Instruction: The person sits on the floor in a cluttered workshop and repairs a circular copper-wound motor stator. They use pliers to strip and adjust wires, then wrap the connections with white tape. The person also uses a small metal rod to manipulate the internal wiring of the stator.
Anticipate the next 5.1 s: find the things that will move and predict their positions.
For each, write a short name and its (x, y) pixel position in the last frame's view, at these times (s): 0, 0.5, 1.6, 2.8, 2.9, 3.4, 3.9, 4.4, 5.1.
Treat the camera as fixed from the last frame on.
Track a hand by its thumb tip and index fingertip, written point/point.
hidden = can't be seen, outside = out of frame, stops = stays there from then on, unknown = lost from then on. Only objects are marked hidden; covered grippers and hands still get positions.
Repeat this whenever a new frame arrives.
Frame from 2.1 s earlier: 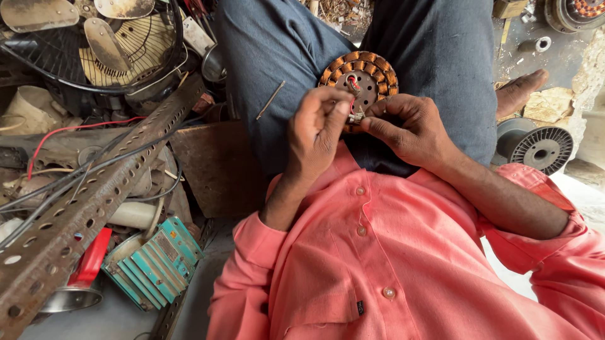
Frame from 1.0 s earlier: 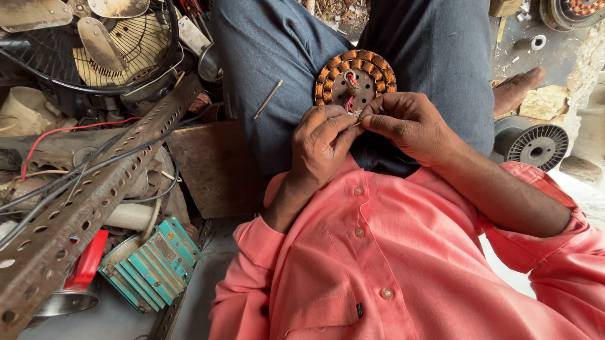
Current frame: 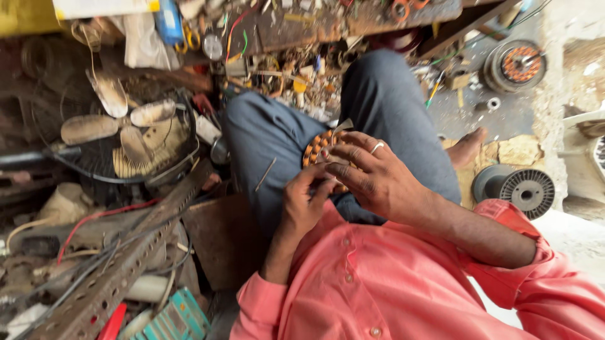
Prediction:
copper-wound motor stator: (326, 156) (333, 166) (331, 157) (327, 157) (327, 159) (326, 165) (326, 166) (330, 174) (327, 166)
orange-handled scissors: (406, 8) outside (407, 58) (345, 191) (347, 194) (346, 200) (346, 199) (377, 172) (409, 130)
left hand: (330, 178)/(328, 167) (318, 186)/(309, 169) (321, 177)/(315, 166) (326, 179)/(318, 168) (326, 181)/(317, 172) (326, 184)/(316, 176) (327, 184)/(317, 177) (269, 121)/(272, 118) (320, 177)/(313, 158)
right hand: (347, 182)/(332, 162) (389, 43)/(407, 8) (408, 98)/(401, 61) (353, 204)/(338, 188) (352, 204)/(336, 190) (348, 207)/(334, 194) (346, 209)/(335, 193) (384, 192)/(372, 160) (407, 156)/(411, 119)

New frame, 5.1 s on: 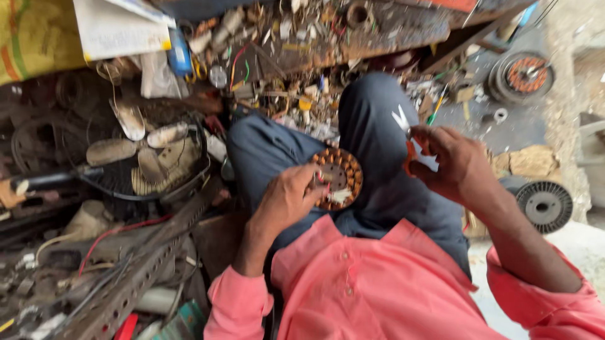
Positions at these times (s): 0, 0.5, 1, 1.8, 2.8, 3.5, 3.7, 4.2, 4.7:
copper-wound motor stator: (334, 178) (325, 155) (320, 154) (363, 181) (362, 170) (359, 175) (372, 162) (369, 145) (372, 146)
orange-handled scissors: (409, 144) (412, 152) hidden hidden (361, 210) stops
left hand: (327, 189)/(320, 172) (322, 154)/(314, 148) (315, 144)/(306, 143) (367, 183)/(357, 172) (336, 179)/(326, 175) (327, 171)/(327, 165) (341, 163)/(341, 157) (385, 180)/(377, 173) (390, 175)/(387, 170)
right hand: (410, 168)/(412, 132) (411, 178)/(414, 143) (361, 219)/(364, 222) (409, 140)/(343, 146) (407, 143)/(352, 140) (400, 138)/(366, 134) (412, 136)/(356, 130) (419, 117)/(357, 113) (421, 121)/(360, 112)

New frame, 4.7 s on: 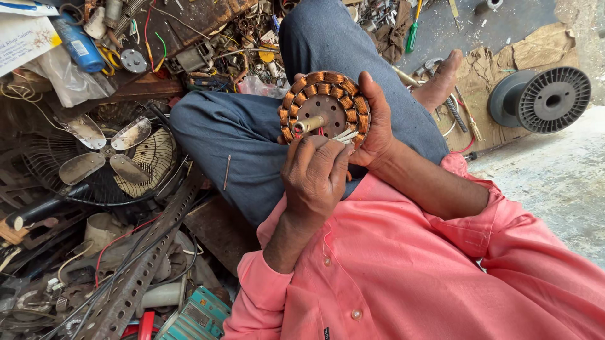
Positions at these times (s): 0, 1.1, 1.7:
copper-wound motor stator: (324, 114) (324, 124) (273, 166)
left hand: (347, 147)/(340, 144) (302, 151)/(282, 129) (275, 177)/(258, 168)
right hand: (369, 70)/(299, 78) (367, 74)/(296, 88) (331, 106)/(291, 92)

